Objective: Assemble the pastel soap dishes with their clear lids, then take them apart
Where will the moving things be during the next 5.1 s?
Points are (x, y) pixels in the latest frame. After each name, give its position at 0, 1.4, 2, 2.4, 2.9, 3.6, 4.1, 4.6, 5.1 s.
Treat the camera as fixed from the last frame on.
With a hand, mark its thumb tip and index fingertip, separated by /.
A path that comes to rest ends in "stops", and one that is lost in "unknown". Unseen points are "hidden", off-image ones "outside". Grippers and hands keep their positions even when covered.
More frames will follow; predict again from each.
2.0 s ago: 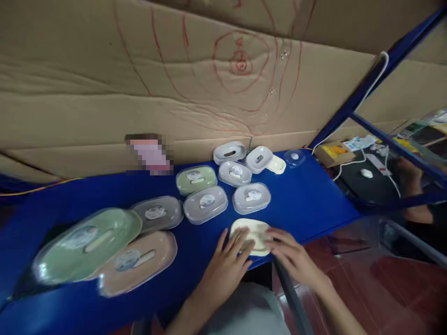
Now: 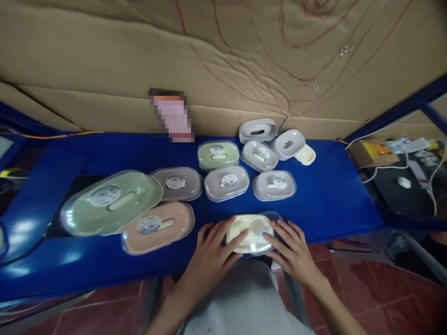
gray soap dish tray: (288, 143) (234, 228) (261, 234) (256, 236) (321, 188) (329, 184) stops
clear lid: (264, 233) (319, 184) (297, 221) (258, 234) (322, 186) (330, 182) stops
cream soap dish base: (305, 154) (305, 154) (305, 154) (305, 154) (305, 154) (306, 147) (236, 228) (233, 230) hidden
gray soap dish tray: (258, 130) (258, 130) (258, 130) (258, 130) (258, 130) (258, 130) (258, 130) (260, 139) (230, 228)
left hand: (236, 248)/(246, 231) (224, 247)/(232, 228) (250, 252)/(253, 220) (248, 251)/(246, 220) (236, 243)/(244, 231) (236, 248)/(240, 232) (230, 258)/(234, 242) (223, 250)/(230, 237) (227, 253)/(233, 233)
right hand: (271, 250)/(265, 234) (284, 207)/(267, 196) (290, 237)/(300, 212) (254, 252)/(249, 234) (318, 199)/(327, 185) (303, 165)/(298, 160) (286, 147)/(280, 136) (265, 151)/(266, 144) (240, 251)/(226, 244)

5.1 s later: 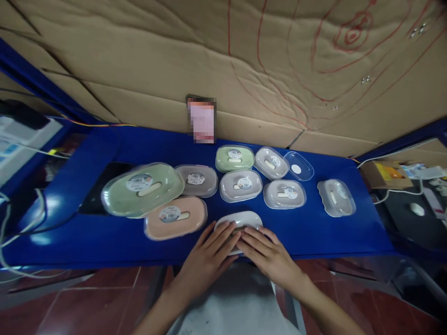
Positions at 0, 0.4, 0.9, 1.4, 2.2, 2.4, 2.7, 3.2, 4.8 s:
gray soap dish tray: (239, 228) (238, 229) (236, 232) (241, 236) (248, 240) (247, 231) (248, 234) (242, 245) (245, 232)
clear lid: (298, 166) (298, 166) (318, 200) (256, 237) (255, 236) (253, 231) (254, 230) (243, 239) (246, 230)
left hand: (234, 252)/(243, 233) (232, 250)/(240, 232) (234, 252)/(240, 233) (234, 253)/(239, 228) (239, 254)/(238, 220) (238, 247)/(236, 217) (237, 250)/(234, 219) (234, 256)/(232, 224) (222, 251)/(232, 225)
right hand: (246, 252)/(234, 243) (304, 185)/(297, 175) (344, 214)/(337, 198) (272, 230)/(272, 211) (274, 221)/(268, 215) (275, 222)/(271, 210) (272, 222)/(268, 210) (256, 243)/(249, 226) (255, 248)/(245, 236)

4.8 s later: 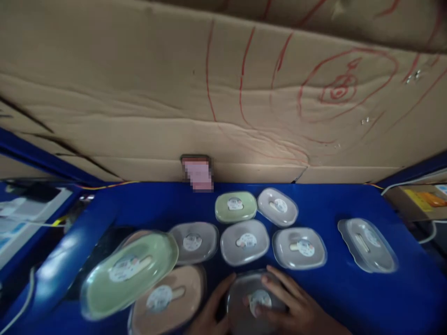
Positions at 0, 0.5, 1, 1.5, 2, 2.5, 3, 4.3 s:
gray soap dish tray: (257, 303) (327, 240) (314, 214) (319, 226) stops
clear lid: (258, 300) (326, 231) (313, 208) (320, 219) stops
gray soap dish tray: (299, 249) (299, 249) (299, 249) (291, 253) (288, 260) (281, 257) (281, 266) (312, 248)
clear lid: (300, 247) (300, 247) (300, 247) (291, 248) (287, 253) (296, 241) stops
peach soap dish tray: (166, 301) (166, 301) (174, 300) (208, 308) (242, 294) (242, 282) (256, 299) (258, 287)
clear lid: (164, 299) (164, 299) (167, 315) outside (241, 334) outside stops
cream soap dish base: hidden hidden hidden hidden (244, 321) hidden hidden (277, 325)
left hand: (232, 332)/(241, 293) outside (183, 324)/(186, 311) outside/(217, 322) (241, 296)/(246, 290) (258, 315)/(251, 306) outside/(272, 319) outside/(271, 331)
right hand: (273, 329)/(257, 316) (328, 253)/(342, 228) (313, 211)/(309, 196) (294, 274)/(282, 236) (278, 266)/(275, 253) (276, 271)/(271, 251) (279, 285)/(270, 258) unknown

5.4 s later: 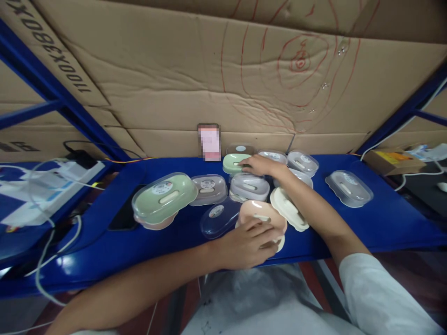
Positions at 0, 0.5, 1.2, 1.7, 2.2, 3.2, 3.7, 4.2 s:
gray soap dish tray: (303, 164) (303, 164) (303, 164) (303, 164) (303, 164) (291, 161) (289, 147) (275, 151)
clear lid: (303, 162) (303, 162) (303, 162) (303, 146) (312, 158) (323, 164) stops
cream soap dish base: (289, 208) (289, 208) (289, 208) (289, 208) (307, 231) (261, 167) (269, 164) (269, 164)
gray soap dish tray: (273, 159) (270, 161) (267, 163) (278, 174) stops
peach soap dish tray: (262, 220) (261, 219) (262, 219) (260, 219) (261, 220) (251, 213) (247, 211) (243, 205)
cream soap dish base: (279, 243) (279, 243) (279, 243) (279, 243) (279, 243) (279, 243) (271, 223) hidden
left hand: (270, 252)/(274, 246) (269, 252)/(275, 246) (269, 253)/(276, 246) (270, 252)/(275, 245) (297, 267)/(313, 266) (261, 203)/(273, 189) (286, 247)/(290, 243) (271, 217)/(274, 208)
right hand: (244, 170)/(237, 167) (248, 155)/(241, 154) (269, 168)/(265, 163) (286, 153)/(286, 148) (301, 152)/(304, 148) (289, 171)/(289, 163) (294, 154)/(293, 149) (329, 176)/(338, 162)

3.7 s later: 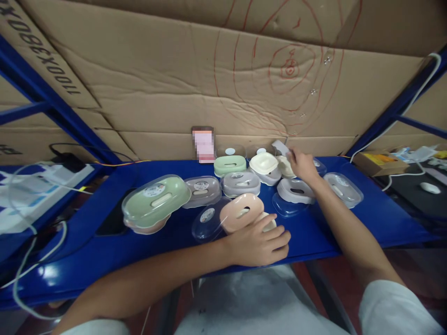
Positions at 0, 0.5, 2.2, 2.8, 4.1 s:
cream soap dish base: hidden hidden hidden (300, 164) (290, 166)
gray soap dish tray: (344, 190) (339, 191) hidden (309, 162) (293, 159)
clear lid: (344, 187) (339, 188) (286, 178) stops
gray soap dish tray: (281, 149) (268, 154) stops
left hand: (280, 247)/(284, 243) (264, 218)/(268, 208) (265, 220)/(265, 215) stops
right hand: (287, 156)/(286, 151) (321, 177)/(329, 163) unknown

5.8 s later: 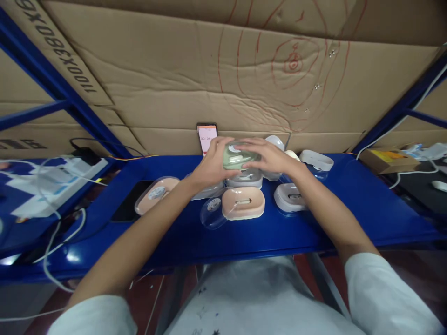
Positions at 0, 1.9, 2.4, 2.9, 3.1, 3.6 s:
gray soap dish tray: (244, 179) (244, 178) (249, 172) (245, 168) (252, 182) (252, 182)
gray soap dish tray: (210, 190) (207, 186) (208, 183) (211, 170) (203, 166) (201, 175)
clear lid: hidden (206, 178) (196, 169) hidden hidden hidden
left hand: (241, 175)/(231, 141) (210, 176)/(209, 174) (209, 193)/(216, 186) (208, 173)/(210, 166) (205, 177)/(211, 170) (216, 229)/(221, 198)
right hand: (243, 170)/(234, 150) (254, 183)/(252, 182) (263, 168)/(262, 170) (258, 176)/(251, 175) (243, 200)/(239, 192) (240, 215)/(233, 213)

